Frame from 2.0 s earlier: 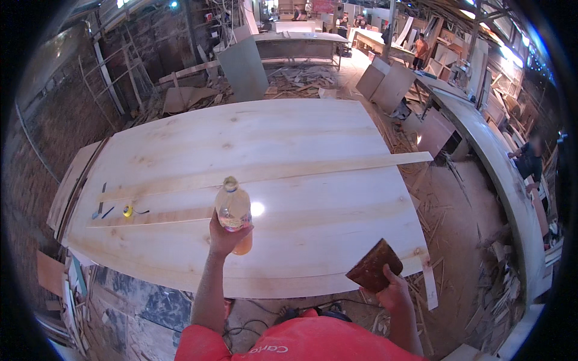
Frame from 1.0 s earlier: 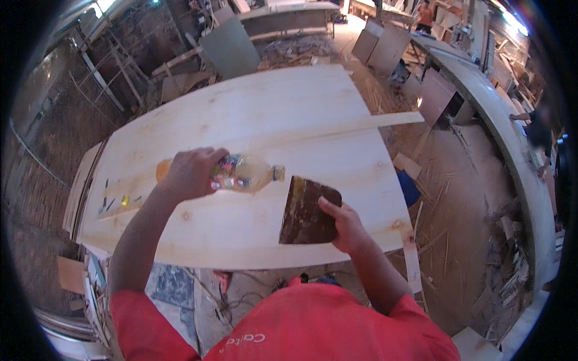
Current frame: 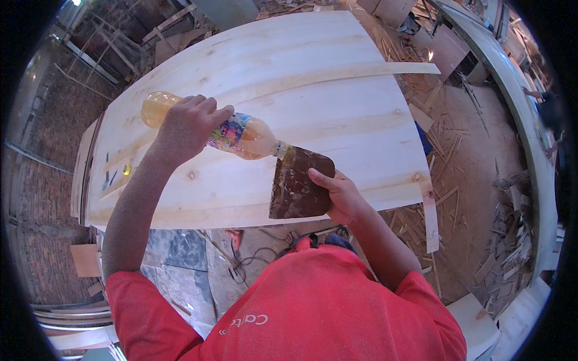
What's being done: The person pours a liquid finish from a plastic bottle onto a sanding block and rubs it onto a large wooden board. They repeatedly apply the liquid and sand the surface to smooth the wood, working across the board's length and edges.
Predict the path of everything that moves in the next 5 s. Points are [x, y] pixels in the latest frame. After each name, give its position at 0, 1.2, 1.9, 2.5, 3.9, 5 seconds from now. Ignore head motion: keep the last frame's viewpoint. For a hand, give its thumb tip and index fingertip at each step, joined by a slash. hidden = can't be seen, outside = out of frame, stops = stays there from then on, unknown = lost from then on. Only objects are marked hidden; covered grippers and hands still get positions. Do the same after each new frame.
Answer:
plastic bottle of amber liquid: [217, 127] [209, 148] [217, 159] [166, 167] [171, 172] [171, 172]
flat dark brown sanding block / spreader: [301, 184] [285, 183] [259, 193] [377, 176] [389, 181] [370, 200]
left hand: [214, 131]/[224, 112] [212, 153]/[212, 131] [225, 176]/[215, 150] [179, 165]/[167, 164] [197, 198]/[182, 203] [294, 232]/[307, 228]
right hand: [313, 169]/[301, 165] [296, 169]/[287, 167] [260, 187]/[256, 178] [389, 167]/[383, 160] [398, 183]/[396, 171] [377, 211]/[376, 200]

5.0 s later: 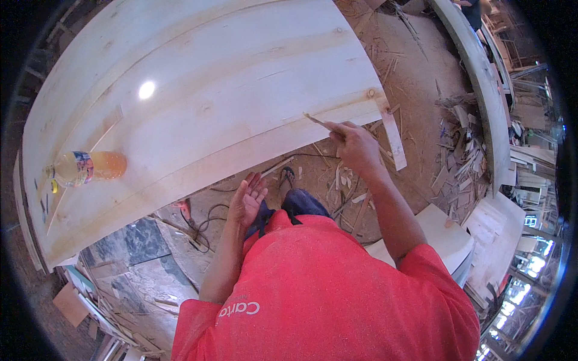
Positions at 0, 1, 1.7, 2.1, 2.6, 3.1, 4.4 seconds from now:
flat dark brown sanding block / spreader: [323, 125] [296, 123] [278, 119] [309, 105] [324, 96] [310, 101] [255, 122]
left hand: [243, 182]/[254, 173] [220, 180]/[233, 173] [220, 175]/[236, 167] [218, 179]/[229, 167] [245, 194]/[261, 178] [249, 194]/[267, 179] [259, 171]/[292, 140]
right hand: [334, 135]/[330, 124] [303, 133]/[304, 127] [277, 120]/[278, 117] [317, 107]/[307, 102] [332, 100]/[320, 93] [319, 97]/[304, 92] [270, 116]/[254, 127]

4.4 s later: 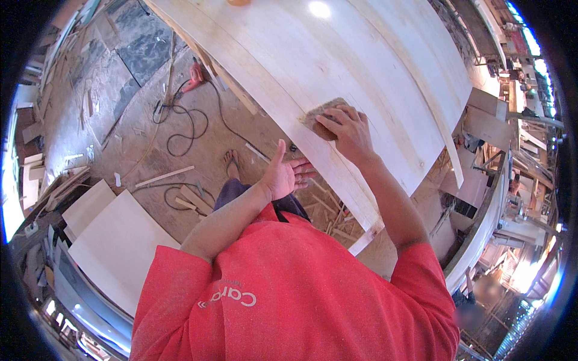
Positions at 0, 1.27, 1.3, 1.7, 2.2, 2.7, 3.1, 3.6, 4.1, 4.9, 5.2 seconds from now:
flat dark brown sanding block / spreader: [325, 118] [356, 159] [355, 156] [315, 112] [310, 104] [326, 136] [359, 177] [372, 199] [389, 212] [388, 234] [384, 231]
left hand: [277, 139]/[315, 160] [277, 140]/[315, 162] [277, 141]/[315, 162] [288, 149]/[321, 172] [289, 147]/[322, 169] [288, 148]/[322, 171] [290, 147]/[321, 170] [287, 145]/[319, 169] [297, 172]/[301, 184] [267, 162]/[264, 159] [278, 149]/[274, 153]
right hand: [335, 131]/[321, 119] [366, 166]/[354, 157] [367, 163]/[355, 153] [327, 125]/[313, 111] [322, 113]/[308, 104] [336, 138]/[327, 137] [362, 186]/[356, 182] [372, 208]/[367, 204] [386, 219]/[388, 211] [382, 239]/[386, 242] [379, 233]/[381, 237]

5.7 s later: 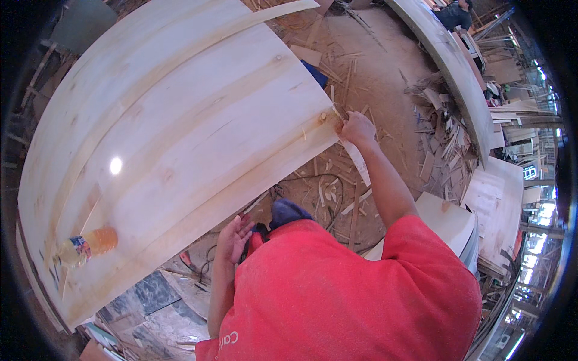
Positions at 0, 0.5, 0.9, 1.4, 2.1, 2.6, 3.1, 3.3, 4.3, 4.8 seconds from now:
flat dark brown sanding block / spreader: [340, 113] [326, 125] [284, 158] [350, 122] [337, 116] [272, 154] [196, 204] [181, 211] [224, 146] [246, 155]
left hand: [236, 219]/[244, 214] [228, 222]/[234, 211] [232, 223]/[236, 210] [230, 226]/[234, 211] [228, 229]/[232, 212] [221, 247]/[221, 236] [221, 277]/[216, 271] [227, 277]/[224, 272] [135, 279]/[125, 281] [108, 243]/[92, 269]
right hand: [344, 122]/[348, 118] [331, 137]/[329, 130] [294, 169]/[291, 162] [346, 127]/[346, 124] [339, 120]/[342, 115] [277, 164]/[280, 157] [206, 217]/[209, 208] [192, 223]/[193, 214] [232, 149]/[226, 145] [252, 161]/[248, 155]

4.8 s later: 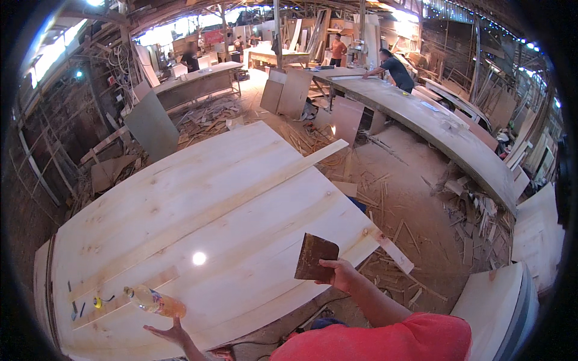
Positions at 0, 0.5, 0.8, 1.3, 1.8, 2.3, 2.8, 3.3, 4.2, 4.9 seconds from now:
plastic bottle of amber liquid: [156, 302] [155, 302] [156, 301] [156, 300] [162, 299] [170, 286] [185, 285] [187, 291] stops
flat dark brown sanding block / spreader: [316, 258] [322, 266] [326, 267] [324, 269] [310, 265] [329, 268] [265, 257] [162, 274] [163, 269] [163, 269]
left hand: [171, 314]/[143, 325] [174, 305]/[146, 307] [171, 298]/[149, 298] [170, 298]/[149, 295] [180, 299]/[158, 291] [186, 283]/[167, 282] [208, 284]/[186, 281] [208, 285]/[186, 283] [232, 318]/[223, 319] [357, 331]/[349, 331]
right hand: [321, 261]/[317, 259] [327, 269]/[323, 265] [331, 271]/[327, 266] [330, 266]/[326, 263] [317, 258]/[311, 257] [337, 259]/[332, 260] [268, 262]/[265, 254] [182, 298]/[158, 279] [322, 303]/[324, 299] [426, 303]/[428, 304]

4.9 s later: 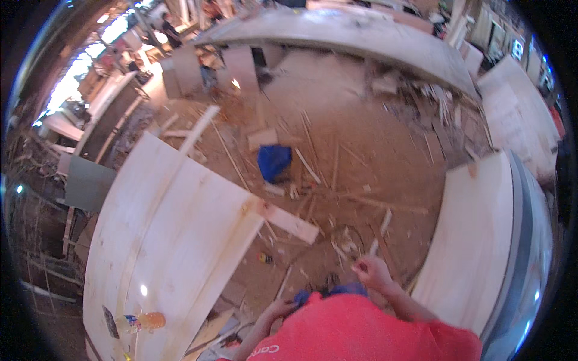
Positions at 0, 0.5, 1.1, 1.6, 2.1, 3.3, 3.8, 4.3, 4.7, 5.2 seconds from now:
left hand: [298, 304]/[296, 303] [311, 269]/[303, 274] [319, 194]/[312, 205] [276, 137]/[270, 146] [259, 121]/[260, 128] [198, 115]/[199, 118] [186, 108]/[188, 110] [156, 108]/[156, 112] [156, 101]/[156, 104] [143, 105]/[143, 108]
right hand: [355, 269]/[359, 267] [378, 207]/[380, 205] [343, 98]/[343, 98] [360, 118]/[364, 122] [327, 82]/[330, 84] [244, 72]/[246, 73] [180, 72]/[181, 73] [207, 76]/[209, 76] [178, 73]/[180, 74] [169, 81]/[172, 81]

